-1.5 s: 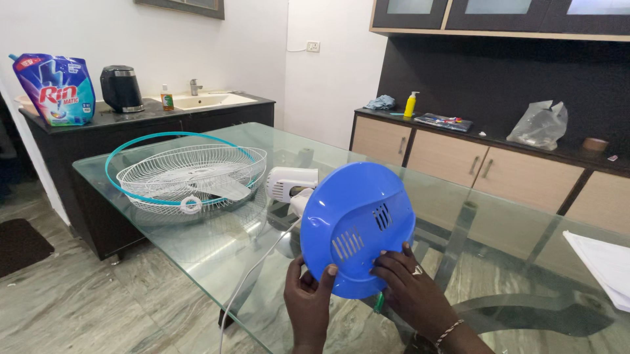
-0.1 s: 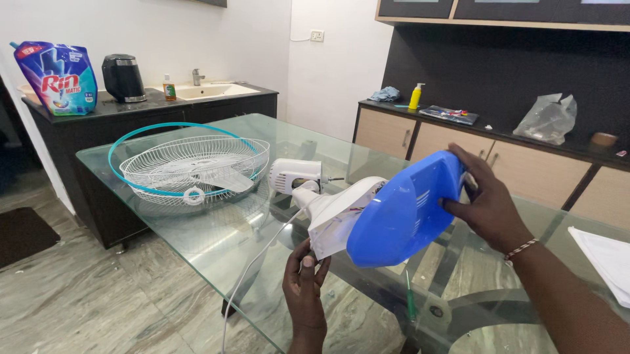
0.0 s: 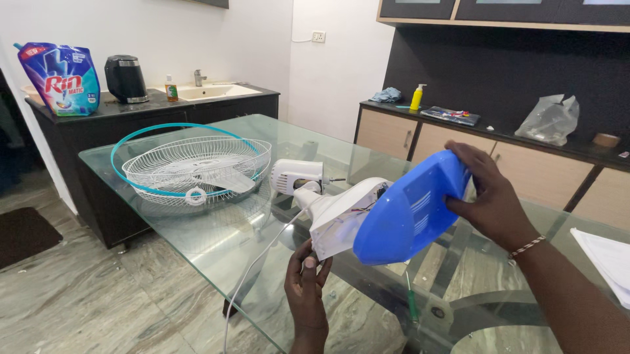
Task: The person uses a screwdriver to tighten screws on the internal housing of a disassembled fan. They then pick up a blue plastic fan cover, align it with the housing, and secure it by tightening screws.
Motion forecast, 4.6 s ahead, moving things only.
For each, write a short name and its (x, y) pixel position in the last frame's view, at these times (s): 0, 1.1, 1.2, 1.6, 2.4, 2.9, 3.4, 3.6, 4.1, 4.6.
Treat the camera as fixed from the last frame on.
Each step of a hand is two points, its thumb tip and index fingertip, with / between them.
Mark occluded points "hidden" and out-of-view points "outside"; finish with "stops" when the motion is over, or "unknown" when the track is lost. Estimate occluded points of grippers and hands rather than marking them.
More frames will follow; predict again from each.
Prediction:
round blue plastic fan cover: (413, 208) (372, 220) (369, 221) (360, 226) (358, 221) (356, 218) (360, 211) (360, 208) (359, 219) (357, 216)
white fan housing with motor: (332, 208) (306, 199) (305, 200) (303, 197) (310, 182) (305, 174) (307, 167) (308, 164) (310, 169) (305, 168)
left hand: (307, 257)/(312, 242) (340, 256)/(318, 241) (339, 256)/(320, 243) (335, 256)/(320, 243) (328, 239)/(313, 231) (315, 222)/(317, 213) (325, 211)/(302, 187) (326, 208)/(307, 188) (326, 223)/(303, 201) (328, 223)/(304, 205)
right hand: (443, 207)/(447, 142) (349, 228)/(312, 212) (347, 228)/(310, 214) (346, 227)/(321, 198) (396, 222)/(396, 212) (396, 222)/(398, 207) (401, 215)/(403, 200) (399, 214)/(401, 202) (399, 221)/(399, 208) (399, 217)/(398, 209)

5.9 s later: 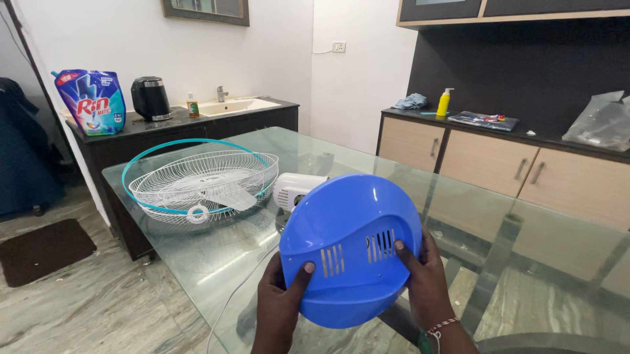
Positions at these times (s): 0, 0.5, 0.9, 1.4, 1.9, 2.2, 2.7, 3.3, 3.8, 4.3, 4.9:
round blue plastic fan cover: (350, 251) (348, 256) (351, 254) (353, 254) (351, 245) (357, 243) (374, 240) (357, 234) (354, 235) (356, 235) (449, 237)
white fan housing with motor: (292, 196) (292, 197) (295, 197) (292, 197) (285, 195) (292, 198) (300, 222) (282, 195) (280, 192) (282, 189) (334, 210)
left hand: (310, 265)/(298, 248) (308, 267)/(299, 251) (311, 268)/(300, 251) (315, 272)/(300, 248) (312, 258)/(302, 237) (298, 250)/(299, 230) (264, 247)/(296, 221) (315, 250)/(303, 222) (312, 241)/(302, 218) (302, 230)/(298, 215) (296, 227)/(293, 203)
right hand: (399, 243)/(408, 223) (399, 249)/(406, 226) (400, 246)/(407, 226) (404, 246)/(419, 216) (402, 232)/(421, 209) (410, 229)/(424, 207) (417, 231)/(433, 211) (407, 222)/(428, 202) (406, 219)/(423, 200) (408, 219)/(425, 202) (466, 235)/(467, 220)

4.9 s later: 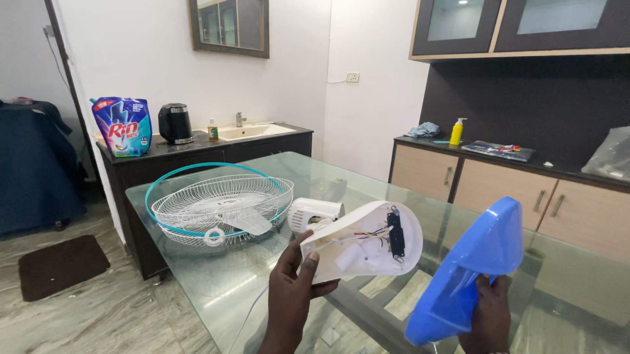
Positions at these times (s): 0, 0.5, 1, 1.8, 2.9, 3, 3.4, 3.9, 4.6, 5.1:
round blue plastic fan cover: (467, 270) (375, 256) (368, 256) (365, 257) (364, 261) (365, 260) (365, 257) (360, 253) stops
white fan housing with motor: (349, 238) (304, 214) (299, 214) (299, 213) (302, 210) (303, 209) (303, 208) hidden hidden hidden
left hand: (313, 254)/(310, 229) (302, 250)/(308, 240) (324, 258)/(303, 236) (322, 258)/(305, 236) (318, 259)/(304, 240) (320, 258)/(305, 240) (322, 260)/(306, 242) (315, 254)/(302, 240) stops
right hand: (484, 268)/(484, 253) (427, 244)/(445, 233) (421, 235)/(437, 219) (415, 236)/(432, 220) (420, 245)/(429, 236) (420, 241)/(429, 234) (417, 229)/(424, 215) (416, 230)/(424, 222) (418, 239)/(424, 233) (418, 236)/(427, 230)

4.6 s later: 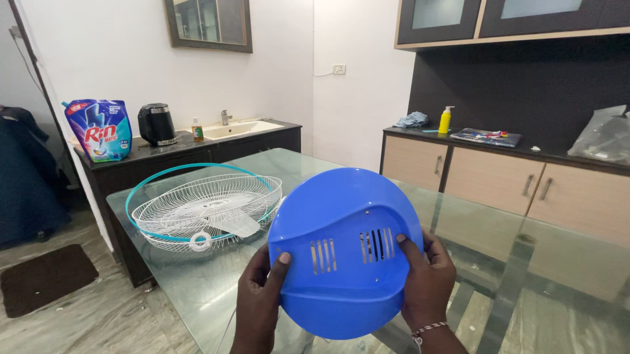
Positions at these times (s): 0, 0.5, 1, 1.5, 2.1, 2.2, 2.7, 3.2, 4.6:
left hand: (286, 253)/(285, 239) (284, 253)/(284, 239) (289, 255)/(287, 242) (294, 253)/(289, 242) (299, 257)/(287, 242) (298, 257)/(287, 243) (299, 257)/(289, 244) (300, 259)/(286, 244) (304, 262)/(288, 247)
right hand: (403, 236)/(410, 229) (403, 232)/(412, 226) (402, 231)/(412, 226) (399, 231)/(411, 226) (399, 235)/(407, 226) (399, 236)/(408, 227) (398, 236)/(407, 226) (395, 237)/(405, 228) (394, 237)/(408, 216)

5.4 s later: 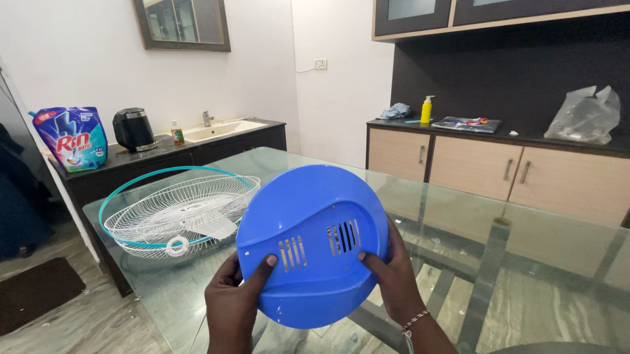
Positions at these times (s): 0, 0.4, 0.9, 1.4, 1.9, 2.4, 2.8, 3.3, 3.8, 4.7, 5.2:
left hand: (271, 260)/(257, 248) (276, 261)/(261, 247) (276, 260)/(262, 247) (281, 262)/(260, 243) (285, 263)/(263, 244) (278, 259)/(261, 239) (273, 252)/(260, 241) (272, 251)/(260, 242) (273, 255)/(260, 242) stops
right hand: (361, 255)/(381, 214) (367, 252)/(381, 207) (367, 233)/(387, 198) (369, 235)/(391, 205) (371, 234)/(390, 204) (369, 231)/(388, 202) (368, 232)/(388, 202) (371, 233)/(392, 208) (370, 234)/(392, 206) (368, 239)/(389, 210) (366, 236)/(385, 204)

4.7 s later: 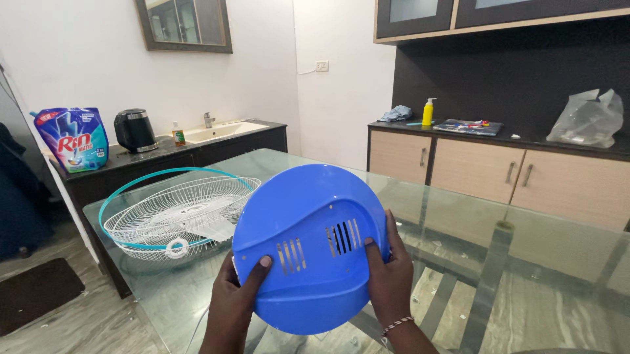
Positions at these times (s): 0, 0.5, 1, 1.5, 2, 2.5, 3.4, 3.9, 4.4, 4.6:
round blue plastic fan cover: (310, 249) (306, 256) (312, 249) (311, 253) (310, 253) (311, 249) (321, 253) (323, 252) (326, 259) (333, 248)
left hand: (267, 257)/(256, 242) (267, 259)/(258, 245) (271, 258)/(260, 238) (269, 262)/(257, 242) (270, 262)/(257, 242) (267, 257)/(260, 245) (279, 274)/(270, 256) (287, 281)/(273, 252) (286, 278)/(272, 240) (285, 275)/(271, 235)
right hand: (368, 241)/(389, 211) (365, 238)/(384, 205) (371, 240)/(392, 211) (371, 238)/(392, 209) (369, 237)/(389, 210) (370, 241)/(391, 216) (374, 249)/(391, 214) (374, 249)/(391, 208) (380, 253)/(391, 213) (385, 249)/(399, 213)

